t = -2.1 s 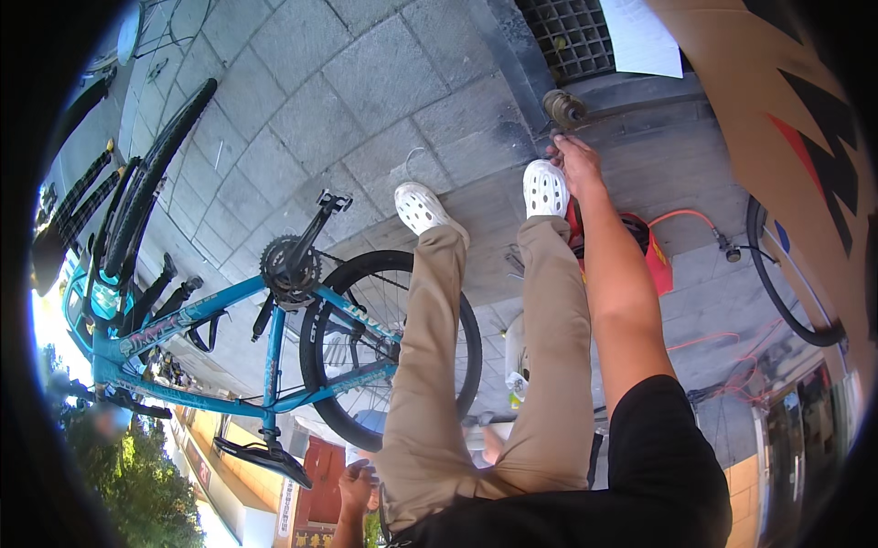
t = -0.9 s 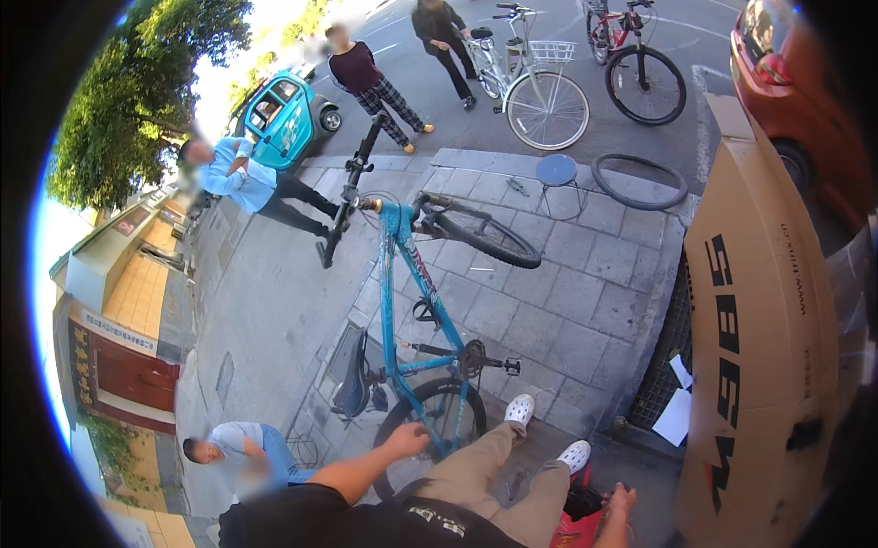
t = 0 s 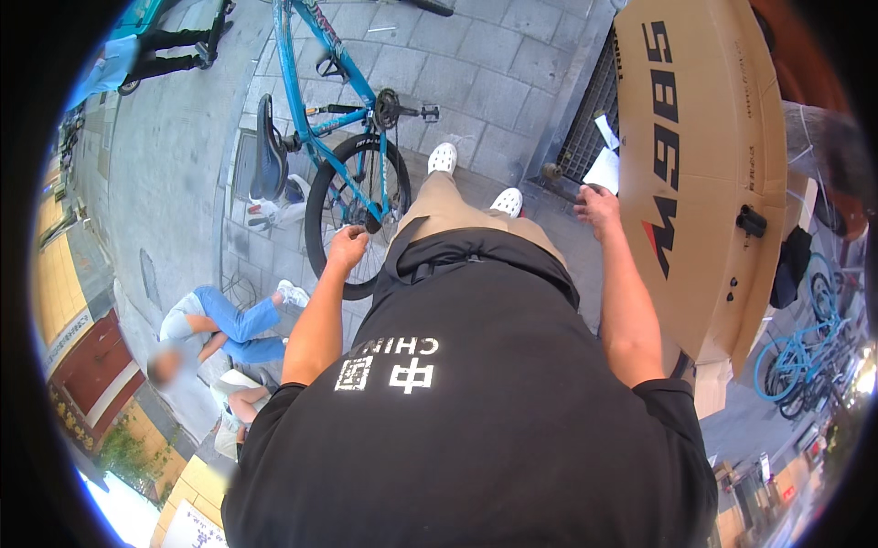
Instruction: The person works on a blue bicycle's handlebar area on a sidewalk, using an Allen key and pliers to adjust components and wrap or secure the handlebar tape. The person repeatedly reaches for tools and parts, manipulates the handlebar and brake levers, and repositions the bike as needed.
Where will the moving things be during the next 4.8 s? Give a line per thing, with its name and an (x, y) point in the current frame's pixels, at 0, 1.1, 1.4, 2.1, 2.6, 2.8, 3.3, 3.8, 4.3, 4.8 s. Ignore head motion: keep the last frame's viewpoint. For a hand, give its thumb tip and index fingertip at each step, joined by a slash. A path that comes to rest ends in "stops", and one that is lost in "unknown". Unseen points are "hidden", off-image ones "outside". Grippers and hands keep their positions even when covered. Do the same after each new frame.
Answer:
left hand: (365, 235)/(365, 232) (343, 125)/(356, 128) (321, 109)/(328, 108) unknown
right hand: (581, 186)/(581, 188) outside unknown

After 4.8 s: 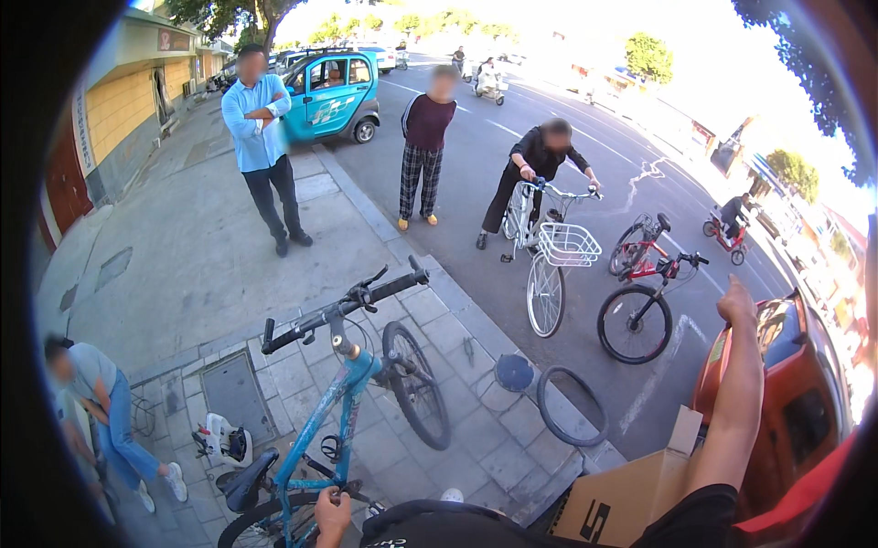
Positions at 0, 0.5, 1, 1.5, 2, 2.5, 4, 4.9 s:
blue mountain bicycle: (329, 418) (329, 418) (329, 418) (329, 418) (329, 418) (329, 418) (318, 443) (370, 449)
left hand: (344, 496)/(334, 491) (367, 500)/(362, 502) (386, 467)/(380, 466) (313, 420)/(340, 426) (283, 408)/(311, 409) (311, 458)/(338, 459) (320, 543)/(335, 544) (359, 337)/(380, 312)
right hand: (729, 299)/(737, 273) (822, 401)/(843, 399) (830, 411)/(831, 422) (792, 354)/(786, 362) (734, 349)/(728, 357) (475, 424)/(475, 431) (396, 304)/(411, 304) (496, 403)/(497, 377)

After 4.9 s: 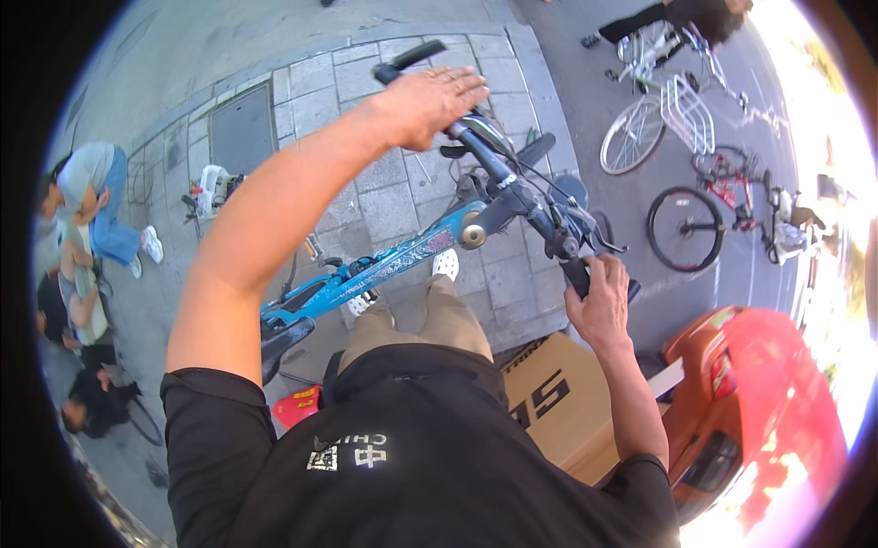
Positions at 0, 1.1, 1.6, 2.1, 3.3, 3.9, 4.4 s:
blue mountain bicycle: (391, 263) (403, 245) (392, 256) (398, 242) (350, 224) stops
left hand: (432, 113)/(480, 89) (448, 146)/(482, 123) (431, 132)/(472, 111) (441, 129)/(473, 105) (344, 295)/(339, 277) (297, 342)/(292, 332) (307, 364)/(301, 356)
right hand: (574, 287)/(592, 256) (550, 322)/(577, 296) (538, 312)/(567, 285) (542, 300)/(570, 270) (526, 173)/(549, 146) (612, 141)/(609, 124) (583, 90)/(580, 78)

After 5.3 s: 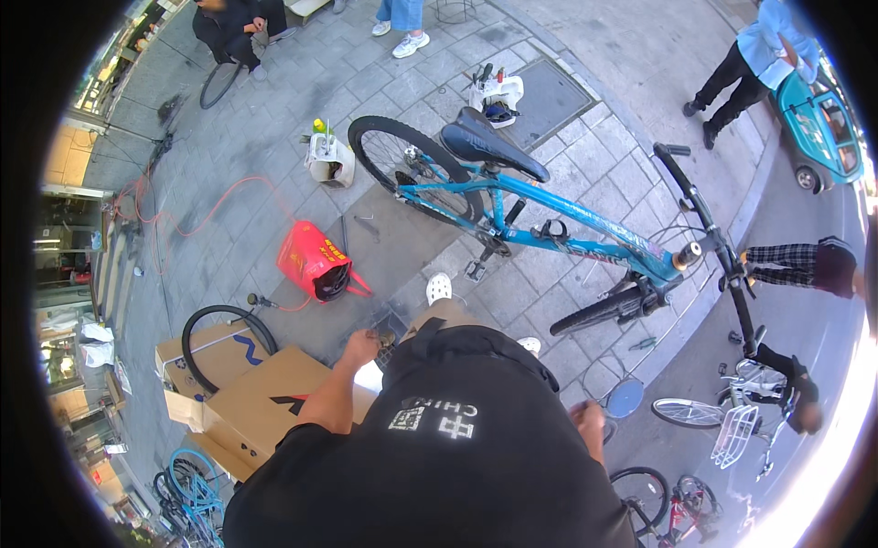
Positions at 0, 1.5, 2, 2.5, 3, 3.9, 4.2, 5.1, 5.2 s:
left hand: (375, 341)/(375, 335) (296, 202)/(297, 203) (306, 201)/(309, 203) (322, 162)/(324, 162) (312, 180)/(314, 178) (314, 192)/(315, 187) (307, 202)/(308, 198) (278, 199)/(282, 203) (282, 193)/(286, 195)
right hand: (592, 398)/(587, 402) (501, 288)/(502, 295) (471, 300)/(469, 307) (462, 328)/(458, 332) (462, 325)/(455, 330) (471, 333)/(458, 351) (469, 333)/(456, 345) (419, 287)/(415, 313) (412, 298)/(413, 321)

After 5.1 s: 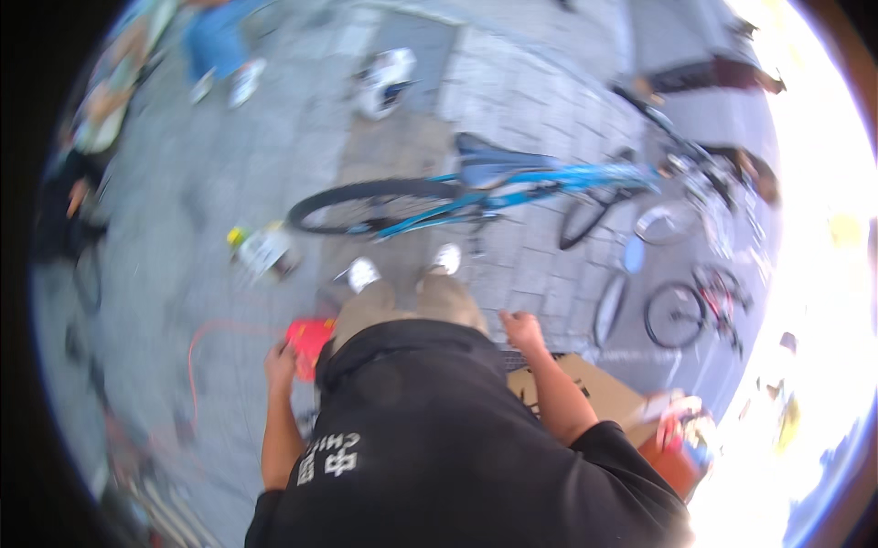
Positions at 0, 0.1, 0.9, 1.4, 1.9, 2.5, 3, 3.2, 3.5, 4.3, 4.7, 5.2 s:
blue mountain bicycle: (556, 181) (556, 181) (556, 181) (571, 180) (612, 179) (639, 160) (647, 146) (649, 143) (641, 145) (628, 155) stops
left hand: (296, 344)/(297, 341) (291, 335)/(291, 330) (417, 141)/(401, 143) (451, 151)/(408, 153) (543, 170)/(506, 158) (575, 147)/(548, 131) (579, 129)/(558, 112) (576, 127)/(553, 110) (580, 130)/(554, 116) (242, 267)/(236, 260) (280, 261)/(276, 257) (296, 183)/(289, 176)
right hand: (505, 309)/(512, 328) (507, 321)/(514, 334) (695, 213)/(707, 207) (715, 195)/(716, 191) (726, 211)/(728, 209) (727, 197)/(734, 194) (727, 176)/(735, 171) (728, 172)/(739, 166) (620, 234)/(619, 229) (522, 319)/(519, 324) (533, 257)/(531, 258) (502, 307)/(500, 312)

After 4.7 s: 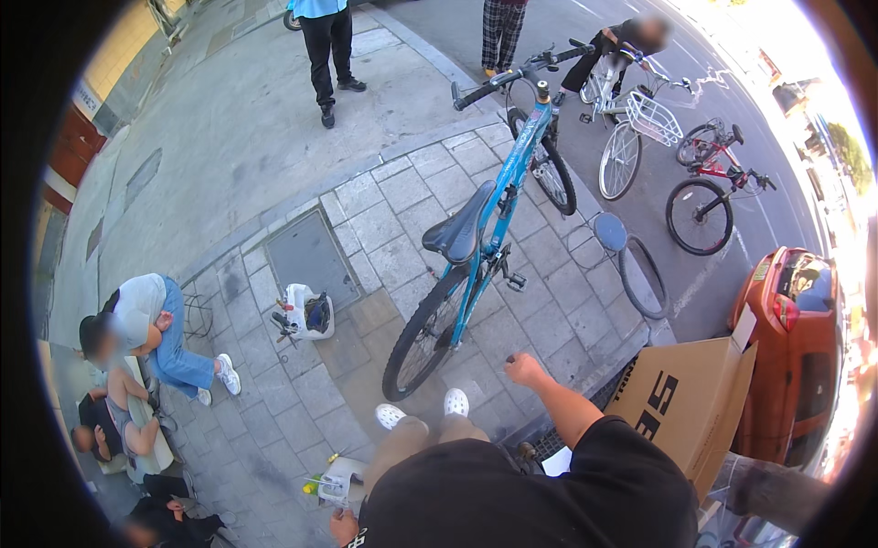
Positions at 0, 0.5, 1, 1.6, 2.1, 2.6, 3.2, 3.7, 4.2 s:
white plastic jug tool caddy: (309, 312) (309, 312) (309, 312) (309, 312) (309, 312) (309, 312) (308, 313) (324, 328) (319, 319)
small metal Allen key: (339, 514) hidden hidden (225, 391) (326, 358) (348, 345) hidden hidden hidden
left hand: (343, 504)/(340, 500) (310, 452)/(304, 447) (265, 391)/(265, 390) (233, 387)/(233, 389) (331, 355)/(333, 355) (349, 346)/(350, 344) (356, 349)/(358, 346) (351, 346)/(356, 339) (347, 349)/(352, 343)
right hand: (508, 368)/(511, 365) (516, 425)/(521, 425) (440, 452)/(450, 451) (386, 355)/(394, 356) (341, 317)/(342, 313) (341, 311)/(340, 306) (324, 324)/(330, 328) (332, 322)/(332, 322) (329, 320)/(329, 317)

